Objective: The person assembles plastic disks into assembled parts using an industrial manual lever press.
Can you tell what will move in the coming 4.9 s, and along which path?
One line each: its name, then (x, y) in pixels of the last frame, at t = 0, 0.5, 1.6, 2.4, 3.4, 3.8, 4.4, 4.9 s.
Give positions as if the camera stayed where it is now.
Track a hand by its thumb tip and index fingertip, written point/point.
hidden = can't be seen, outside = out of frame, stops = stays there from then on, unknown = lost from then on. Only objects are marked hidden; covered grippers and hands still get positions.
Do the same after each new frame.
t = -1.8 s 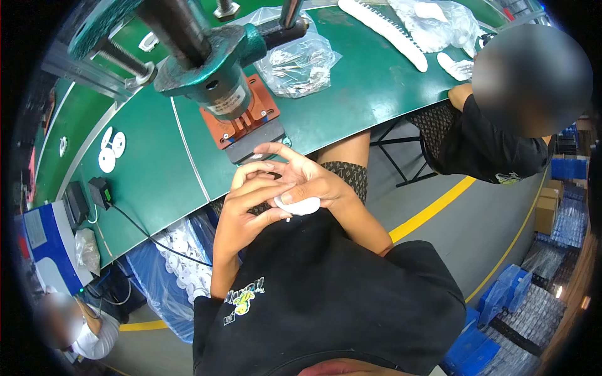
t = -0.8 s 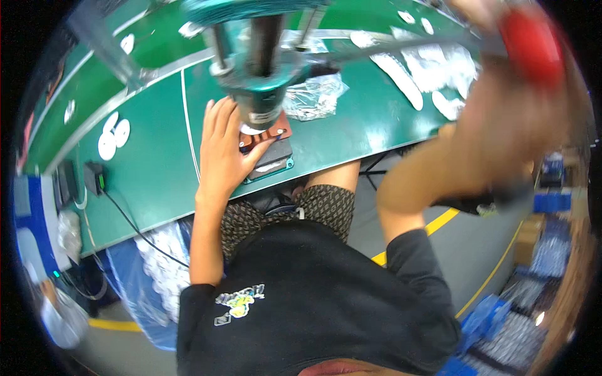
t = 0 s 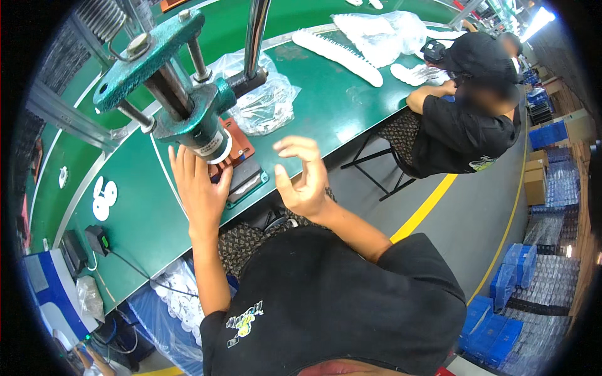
white plastic disk: (219, 149) (257, 213) (378, 83) hidden hidden hidden hidden hidden
white plastic disk: (110, 194) (110, 194) hidden (184, 209) (203, 217) (205, 219) (198, 216) (218, 167)
left hand: (226, 167)/(208, 147) (274, 229)/(255, 206) (116, 203)/(104, 198) (165, 201)/(173, 198) (224, 226)/(205, 199) (227, 229)/(209, 201) (221, 221)/(202, 201) (230, 188)/(225, 170)
right hand: (281, 166)/(287, 151) (267, 227)/(281, 211) (368, 85)/(377, 75) (267, 124)/(270, 112) (245, 215)/(239, 210) (238, 213)/(232, 207) (242, 214)/(233, 204) (298, 156)/(291, 147)

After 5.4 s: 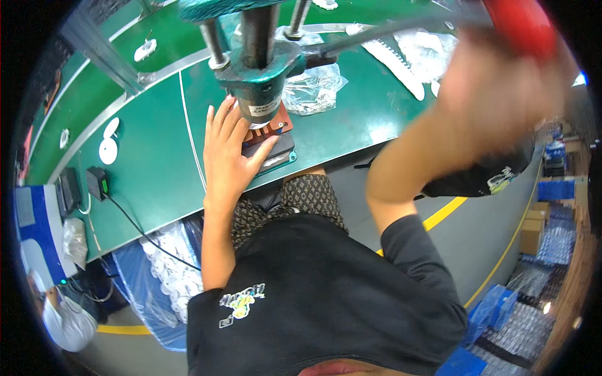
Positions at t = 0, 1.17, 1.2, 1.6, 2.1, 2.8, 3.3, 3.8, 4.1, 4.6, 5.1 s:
white plastic disk: (256, 122) (368, 115) (392, 108) (419, 98) (422, 103) hidden hidden hidden hidden hidden hidden
white plastic disk: (111, 128) (111, 128) (111, 128) (114, 119) (129, 119) (207, 164) (227, 173) (230, 174) (232, 174) (231, 173) (257, 126)
small metal pin: hidden hidden hidden hidden hidden hidden (298, 128) (242, 181) (239, 180) hidden hidden
left hand: (272, 138)/(256, 112) (167, 156)/(164, 144) (146, 147)/(141, 135) (112, 131)/(107, 120) (138, 126)/(136, 122) (209, 178)/(206, 160) (229, 189)/(226, 173) (239, 191)/(234, 179) (240, 191)/(233, 175) (230, 190)/(229, 169) (259, 155)/(256, 137)

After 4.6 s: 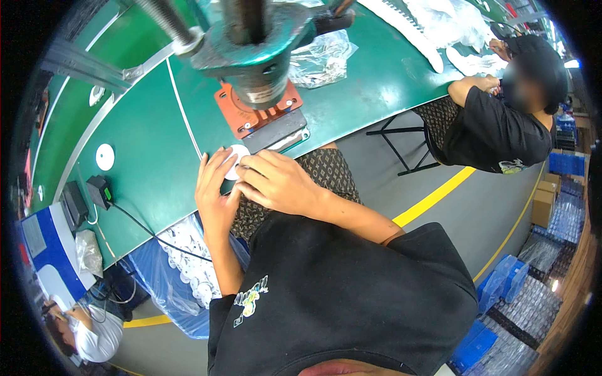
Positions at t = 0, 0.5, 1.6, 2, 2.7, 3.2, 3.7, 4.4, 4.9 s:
white plastic disk: (236, 162) (260, 108) (263, 101) (302, 169) (439, 68) (446, 63) hidden hidden hidden
white plastic disk: (105, 157) (105, 157) (105, 157) (105, 157) (105, 157) (106, 150) (111, 150) (197, 142) (228, 170)
small metal pin: hidden hidden hidden hidden hidden hidden hidden (313, 70) (283, 159)
left hand: (238, 178)/(234, 156) (264, 138)/(258, 121) (265, 112)/(249, 91) (307, 186)/(291, 156) (135, 151)/(118, 149) (117, 158)/(103, 155) (115, 147)/(98, 144) (209, 148)/(185, 129) (249, 174)/(216, 151)
right hand: (242, 192)/(235, 170) (337, 129)/(351, 109) (447, 79)/(498, 52) (290, 178)/(305, 163) (432, 72)/(439, 59) (426, 54)/(439, 44) (298, 66)/(299, 62) (318, 72)/(311, 59) (296, 156)/(300, 145)

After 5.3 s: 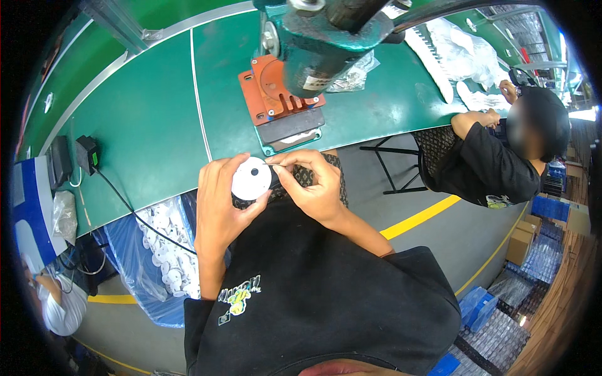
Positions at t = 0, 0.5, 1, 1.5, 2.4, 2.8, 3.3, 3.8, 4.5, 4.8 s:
white plastic disk: (250, 179) (268, 178) (278, 187) (299, 125) (269, 68) (284, 86) (303, 91) (315, 127) (397, 43) (370, 14)
steel press lever with red knob: (451, 8) (451, 8) (451, 8) (451, 8) (426, 115) (455, 77) (463, 35) outside stops
left hand: (260, 195)/(244, 156) (270, 195)/(259, 155) (278, 206)/(272, 161) (282, 153)/(286, 127) (295, 111)/(280, 82) (286, 104)/(283, 63) (288, 101)/(286, 69) (286, 129)/(281, 102) (183, 199)/(191, 191) (133, 243)/(136, 238)
right hand: (278, 170)/(282, 160) (289, 166)/(293, 155) (284, 175)/(286, 159) (301, 154)/(303, 129) (510, 259)/(469, 252) (556, 235)/(523, 235) unknown

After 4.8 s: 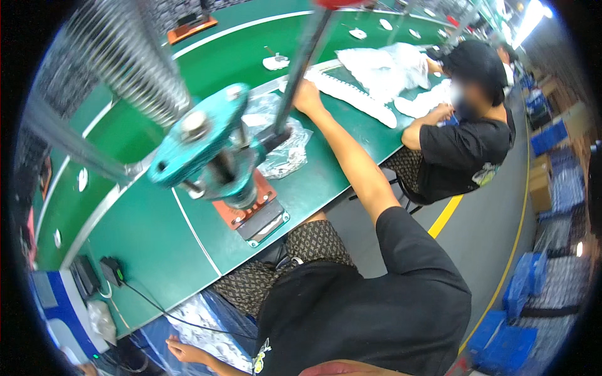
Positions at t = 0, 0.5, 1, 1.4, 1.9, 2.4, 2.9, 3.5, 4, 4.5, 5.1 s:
handful of white plastic disks: hidden hidden hidden hidden (218, 303) (227, 321) (178, 348) (144, 237) (140, 245) stops
left hand: (171, 343)/(172, 339) (245, 340)/(238, 355) (222, 318)/(207, 328) (224, 312)/(207, 325) (224, 306)/(212, 309) (220, 317)/(214, 314) (166, 345)/(157, 338) (134, 210)/(121, 211) (157, 330)/(155, 328) (226, 303)/(207, 308) (224, 302)/(216, 298)
right hand: (280, 101)/(290, 86) (352, 136)/(354, 128) (354, 132)/(352, 124) (357, 131)/(355, 122) (354, 133)/(351, 125) (347, 139)/(346, 134) (347, 143)/(346, 138) (334, 157)/(333, 153) (336, 156)/(335, 151) (342, 145)/(344, 138) (343, 146)/(346, 139)

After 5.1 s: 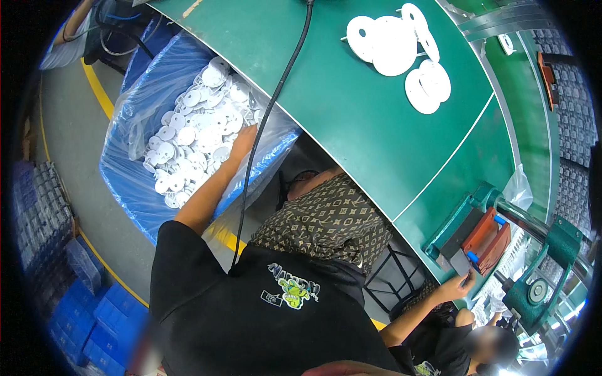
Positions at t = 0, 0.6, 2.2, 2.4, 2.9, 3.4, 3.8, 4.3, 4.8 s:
handful of white plastic disks: (256, 122) (259, 119) (450, 64) (445, 73) stops
left hand: (254, 135)/(256, 123) (263, 131)/(265, 125) (443, 53)/(440, 25) (443, 50)/(448, 17) (387, 115)/(417, 65) (376, 102)/(397, 42) (233, 145)/(216, 118) (256, 131)/(247, 106) (252, 122)/(251, 102)

